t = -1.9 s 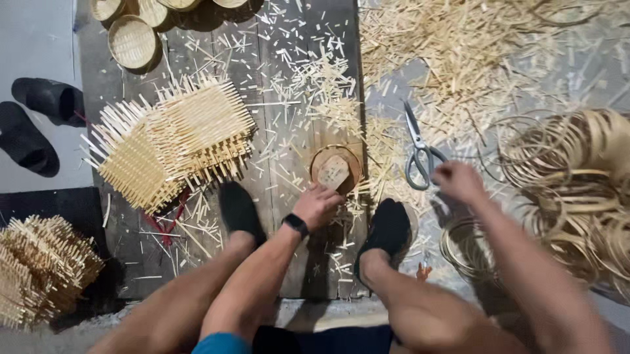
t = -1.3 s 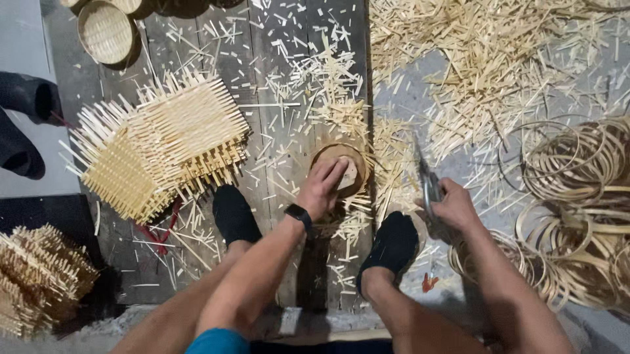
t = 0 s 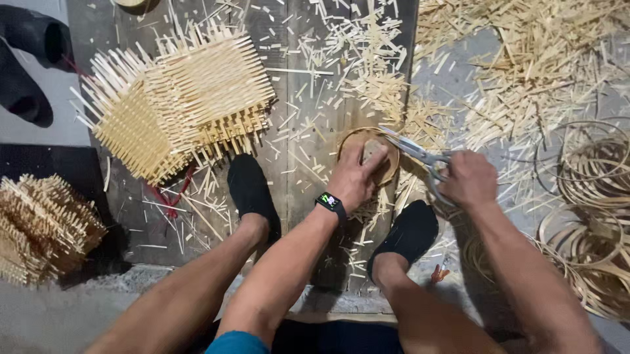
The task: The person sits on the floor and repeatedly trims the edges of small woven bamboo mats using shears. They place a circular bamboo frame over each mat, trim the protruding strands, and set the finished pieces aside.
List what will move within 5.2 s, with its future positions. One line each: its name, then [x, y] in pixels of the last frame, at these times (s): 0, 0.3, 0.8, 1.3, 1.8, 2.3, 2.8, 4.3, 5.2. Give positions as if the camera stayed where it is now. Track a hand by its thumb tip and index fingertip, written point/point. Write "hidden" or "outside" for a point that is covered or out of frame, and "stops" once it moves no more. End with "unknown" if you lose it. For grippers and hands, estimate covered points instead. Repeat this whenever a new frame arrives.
large gray metal shears: [425, 159] [413, 157] [415, 158] [419, 161] [415, 161] [421, 161] [419, 160] [468, 139] [468, 139]
round wooden mold with block handle: [369, 156] [367, 162] [365, 162] [363, 165] [363, 165] [365, 163] [366, 168] [374, 185] [381, 191]
small round woven bamboo tray: [369, 155] [367, 161] [365, 161] [363, 163] [363, 164] [365, 162] [366, 167] [374, 185] [372, 179]
left hand: [367, 179]/[386, 147] [361, 181]/[389, 155] [367, 187]/[375, 166] [372, 185]/[364, 148] [377, 185]/[363, 158] [371, 184]/[365, 151] [371, 193]/[381, 164] [358, 163]/[353, 159] [373, 184]/[366, 172]
right hand: [441, 171]/[452, 163] [435, 171]/[447, 159] [434, 171]/[441, 161] [435, 170]/[443, 161] [431, 171]/[439, 162] [427, 175]/[445, 170] [431, 175]/[450, 167] [397, 169]/[396, 167] [380, 199]/[382, 192]

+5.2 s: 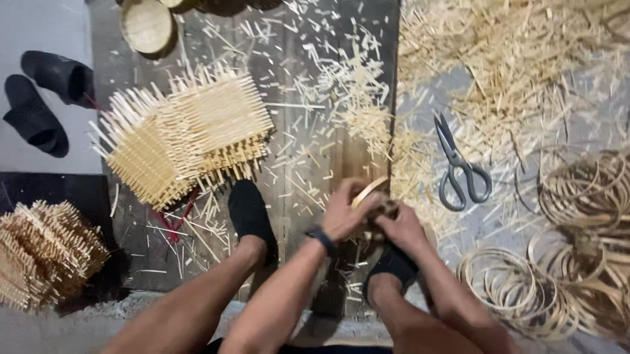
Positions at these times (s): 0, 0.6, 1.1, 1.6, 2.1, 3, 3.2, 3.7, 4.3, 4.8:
round wooden mold with block handle: [377, 205] [386, 205] [355, 181] [334, 203] hidden hidden hidden hidden hidden hidden
small round woven bamboo tray: [367, 193] [232, 32] hidden hidden hidden hidden hidden hidden hidden hidden
square woven bamboo mat: [219, 113] [219, 113] [219, 113] [219, 115] [328, 175] [346, 182] [348, 181] [358, 188] stops
thin bamboo ring: hidden hidden hidden hidden hidden hidden hidden hidden [426, 223] [391, 232]
left hand: [368, 197]/[362, 187] [238, 104]/[261, 100] [333, 175]/[328, 167] [205, 141]/[199, 144] [285, 182]/[277, 164] [318, 189]/[309, 179] [318, 188]/[309, 180] [297, 177]/[279, 166] [378, 169]/[385, 187] [350, 178]/[344, 202]
right hand: [376, 212]/[378, 206] [394, 213]/[389, 209] [383, 187]/[377, 187] [364, 202]/[362, 199] [365, 210]/[365, 182] [373, 188]/[377, 183] [372, 189]/[373, 181] [564, 197]/[572, 183] [473, 185]/[458, 200] [435, 180]/[432, 204]

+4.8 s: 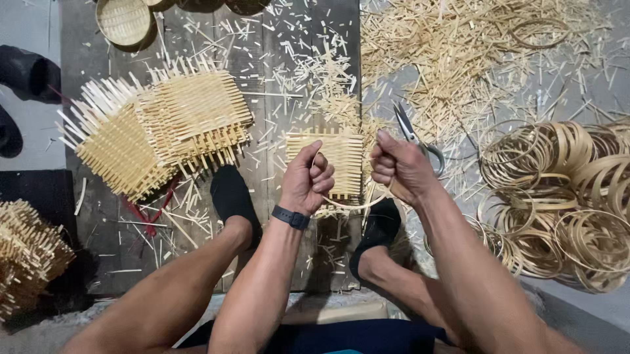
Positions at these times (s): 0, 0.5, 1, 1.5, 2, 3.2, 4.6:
large gray metal shears: [414, 141] [414, 141] [414, 141] [414, 141] [414, 141] [414, 141] [403, 146]
square woven bamboo mat: [326, 163] [326, 163] [326, 163] [326, 163] [326, 163] [327, 160] [339, 159]
thin bamboo ring: [352, 184] [339, 181] [321, 165] [318, 164] [321, 163] [323, 167] [331, 162]
left hand: [315, 142]/[311, 164] [306, 144]/[304, 158] [292, 162]/[290, 155] [293, 160]/[290, 156] [292, 162]/[289, 158] [320, 141]/[318, 139] [331, 187]/[342, 163]
right hand: [384, 134]/[383, 155] [376, 138]/[379, 155] [341, 157]/[345, 152] [342, 154]/[347, 151] [343, 158]/[347, 155] [316, 193]/[317, 201] [418, 175]/[428, 166]

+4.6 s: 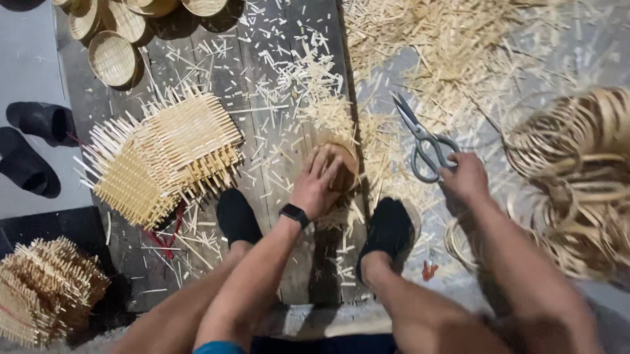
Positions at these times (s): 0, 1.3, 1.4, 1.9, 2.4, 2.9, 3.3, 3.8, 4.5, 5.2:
large gray metal shears: [421, 136] [386, 178] [385, 169] [401, 164] [400, 159] [395, 161] [398, 156] [391, 156] [379, 155] [379, 156]
square woven bamboo mat: [333, 167] [325, 155] [325, 153] [338, 163] [327, 150] [330, 148] [331, 149] [328, 151] [332, 156] [325, 154]
thin bamboo ring: [333, 167] [334, 160] [333, 158] [343, 168] [332, 155] [335, 154] [336, 156] [334, 158] [337, 162] [331, 160]
left hand: [336, 193]/[344, 167] [352, 176]/[321, 148] [353, 179]/[324, 149] [327, 156]/[317, 159] [330, 154]/[303, 140] [345, 176]/[332, 139] [334, 176]/[345, 147] [347, 182]/[337, 152] [336, 187]/[342, 160] [334, 176]/[325, 147]
right hand: [439, 169]/[452, 157] [383, 188]/[402, 179] [393, 185]/[409, 183] [408, 178]/[422, 167] [415, 177]/[418, 165] [407, 170]/[415, 162] [413, 168]/[419, 162] [404, 162]/[412, 153] [402, 164]/[406, 152] [395, 175]/[409, 156]

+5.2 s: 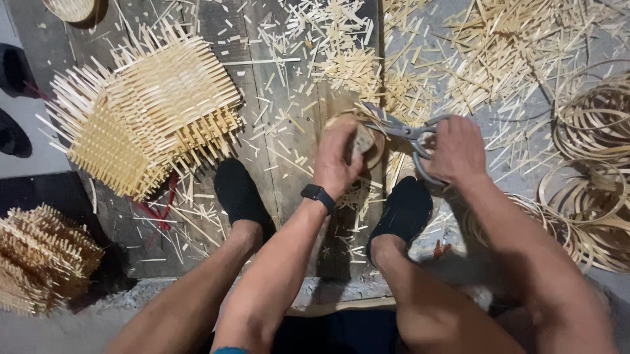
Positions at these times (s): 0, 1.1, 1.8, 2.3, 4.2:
large gray metal shears: [408, 133] [406, 139] [464, 113] stops
round wooden mold with block handle: [355, 141] [356, 152] [366, 160] [357, 161] [372, 173]
square woven bamboo mat: [355, 140] [356, 151] [365, 158] [356, 163] hidden
thin bamboo ring: [355, 140] [356, 151] [365, 158] [356, 163] hidden
left hand: [358, 157]/[350, 124] [355, 168]/[379, 148] [353, 138]/[349, 132] [330, 162]/[336, 166] [323, 135]/[327, 134]
right hand: [424, 155]/[444, 134] [420, 154]/[437, 137] [389, 147]/[389, 147] [388, 166]/[384, 170] [390, 176]/[381, 161]

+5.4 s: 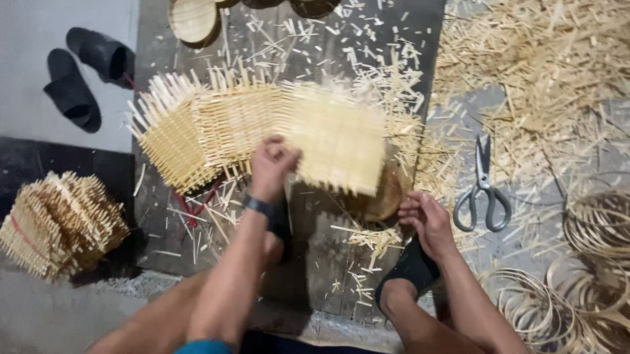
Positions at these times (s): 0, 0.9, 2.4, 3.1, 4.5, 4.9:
square woven bamboo mat: [337, 143] [381, 190] [383, 182] stops
square woven bamboo mat: [315, 110] [335, 115] stops
thin bamboo ring: hidden hidden [410, 215] [407, 218] [385, 189] [387, 192]
left hand: [297, 152]/[287, 148] [342, 197]/[335, 185] [384, 169]/[380, 188] [381, 174]/[376, 188] [358, 177]/[354, 170] [357, 181]/[353, 174]
right hand: [426, 196]/[409, 196] [429, 190]/[439, 180] [456, 186]/[451, 209] [449, 183]/[450, 204] [415, 184]/[420, 180] [414, 187]/[419, 183]

